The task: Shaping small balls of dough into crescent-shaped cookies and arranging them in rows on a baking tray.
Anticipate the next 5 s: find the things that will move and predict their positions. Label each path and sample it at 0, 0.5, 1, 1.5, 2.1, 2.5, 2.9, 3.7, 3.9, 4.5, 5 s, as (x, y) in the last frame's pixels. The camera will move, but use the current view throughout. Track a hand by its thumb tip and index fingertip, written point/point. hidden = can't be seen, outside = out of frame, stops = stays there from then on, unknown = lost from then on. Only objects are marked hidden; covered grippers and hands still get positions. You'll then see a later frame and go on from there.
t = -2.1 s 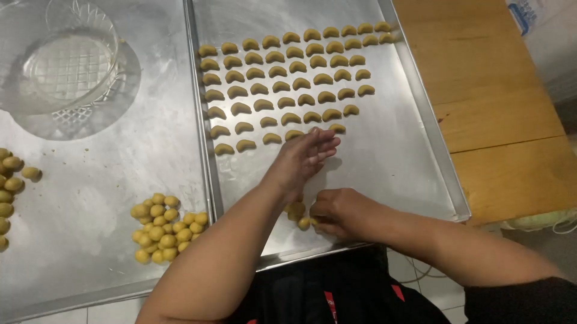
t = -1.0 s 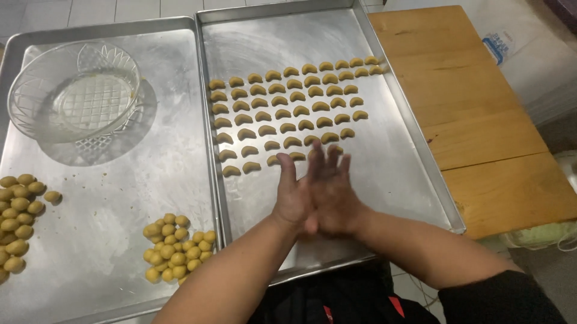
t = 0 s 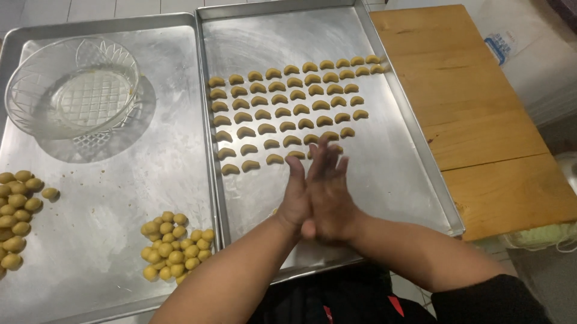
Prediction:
yellow dough piece: hidden hidden hidden hidden (321, 193) (338, 180) (354, 167) (352, 145) stops
left hand: (286, 192)/(329, 139) (286, 162)/(325, 139) (288, 168)/(320, 134) (291, 172)/(328, 134) (271, 157)/(311, 141) (329, 161)/(330, 151) (341, 168)/(340, 160) (350, 185)/(353, 178) (350, 184)/(351, 177) (309, 144)/(317, 141) (299, 136)/(310, 137)
right hand: (314, 204)/(336, 132) (304, 215)/(315, 141) (329, 178)/(352, 112) (310, 227)/(322, 146) (317, 208)/(316, 184) (333, 201)/(329, 195) (353, 170)/(349, 163) (353, 152)/(351, 143) (354, 155)/(354, 139) (329, 208)/(322, 198) (313, 219)/(314, 203)

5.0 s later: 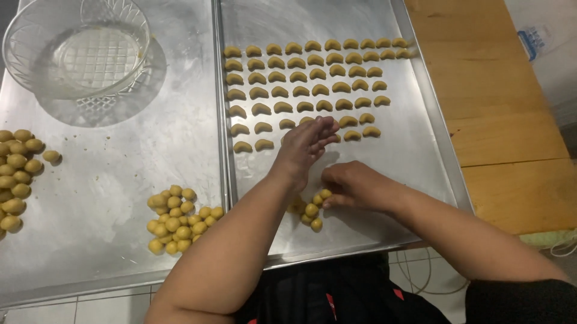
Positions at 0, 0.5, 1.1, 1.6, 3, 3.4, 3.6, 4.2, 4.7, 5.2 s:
yellow dough piece: (325, 194) (335, 171) hidden hidden hidden hidden hidden hidden hidden hidden
left hand: (321, 116)/(330, 118) (305, 119)/(359, 123) (289, 124)/(346, 124) (281, 128)/(371, 118) (287, 115)/(352, 115) (284, 119)/(340, 119) (305, 117)/(367, 121) (289, 123)/(342, 124) (277, 114)/(352, 107) (289, 127)/(363, 118)
right hand: (325, 204)/(327, 188) (336, 163)/(328, 141) (307, 236)/(315, 147) (339, 164)/(363, 98) (303, 201)/(316, 120) (305, 209)/(314, 127) (339, 151)/(356, 90) (304, 229)/(316, 140) (330, 176)/(344, 106) (343, 156)/(356, 91)

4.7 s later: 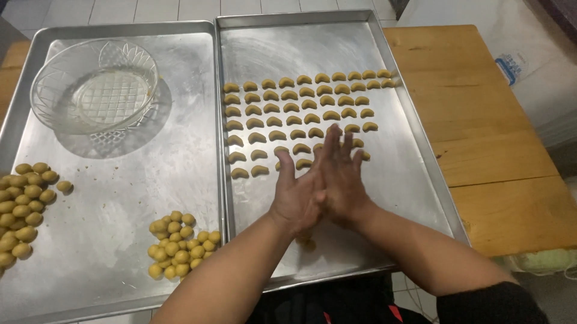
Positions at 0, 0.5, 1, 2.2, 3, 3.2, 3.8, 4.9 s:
yellow dough piece: hidden hidden hidden hidden (319, 192) (320, 190) (335, 201) (373, 138)
left hand: (267, 144)/(337, 136) (278, 155)/(348, 145) (276, 152)/(337, 140) (278, 166)/(344, 145) (279, 157)/(331, 150) (274, 156)/(320, 145) (321, 167)/(335, 157) (325, 154)/(330, 154)
right hand: (319, 200)/(331, 134) (330, 181)/(341, 121) (309, 222)/(321, 146) (314, 220)/(326, 144) (345, 185)/(351, 118) (322, 203)/(326, 175) (329, 205)/(330, 200) (367, 156)/(369, 147)

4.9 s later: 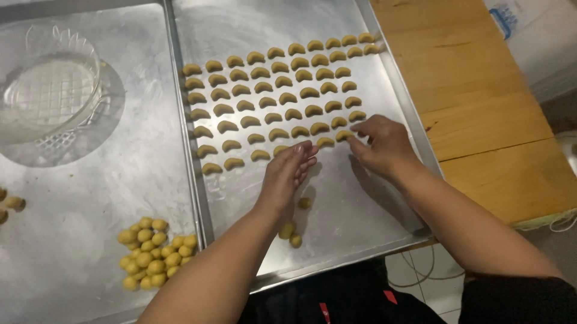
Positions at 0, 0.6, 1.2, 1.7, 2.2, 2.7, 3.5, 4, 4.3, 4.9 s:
yellow dough piece: (306, 203) (295, 192) hidden hidden hidden hidden hidden hidden hidden hidden
left hand: (301, 145)/(309, 141) (284, 140)/(324, 141) (262, 146)/(333, 137) (254, 154)/(312, 152) (231, 151)/(321, 123) (256, 132)/(341, 128) (257, 154)/(337, 147) (255, 145)/(316, 141) (247, 154)/(319, 139) (244, 158)/(318, 126)
right hand: (351, 138)/(353, 128) (294, 197)/(292, 186) (293, 204)/(307, 117) (286, 270)/(286, 168) (298, 205)/(311, 125) (292, 206)/(316, 116) (291, 216)/(312, 125) (282, 251)/(284, 158) (285, 227)/(295, 140) (301, 191)/(319, 116)

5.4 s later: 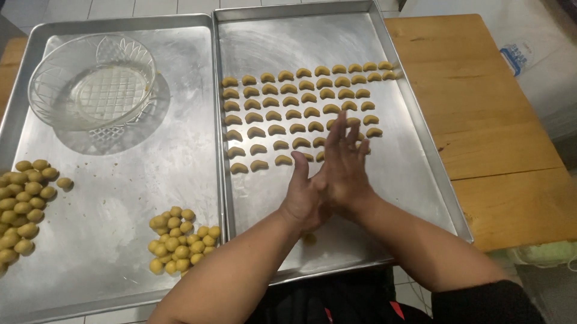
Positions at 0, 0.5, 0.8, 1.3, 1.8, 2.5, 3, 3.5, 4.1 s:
left hand: (283, 149)/(351, 141) (285, 145)/(333, 135) (282, 146)/(350, 139) (280, 145)/(326, 147) (283, 164)/(348, 127) (287, 167)/(328, 135) (280, 163)/(324, 136) (288, 148)/(339, 120) (276, 150)/(342, 136)
right hand: (314, 188)/(336, 121) (302, 230)/(312, 153) (312, 184)/(332, 120) (301, 244)/(305, 157) (322, 204)/(336, 131) (311, 227)/(321, 147) (328, 166)/(348, 116) (318, 194)/(335, 131) (306, 184)/(333, 125)

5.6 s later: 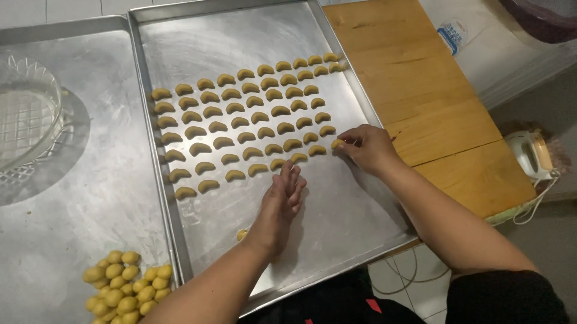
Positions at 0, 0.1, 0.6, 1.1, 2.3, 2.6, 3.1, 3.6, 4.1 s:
left hand: (273, 172)/(288, 162) (273, 171)/(289, 162) (268, 167)/(281, 157) (261, 152)/(279, 153) (220, 168)/(280, 161) (215, 167)/(266, 171) (212, 181)/(283, 149) (212, 206)/(288, 128) (198, 194)/(286, 132)
right hand: (341, 144)/(339, 138) (339, 145)/(338, 139) (345, 147)/(345, 132) (274, 262)/(280, 245) (258, 240)/(261, 156) (258, 279)/(257, 178) (266, 193)/(289, 121) (257, 207)/(287, 134) (259, 267)/(263, 168)

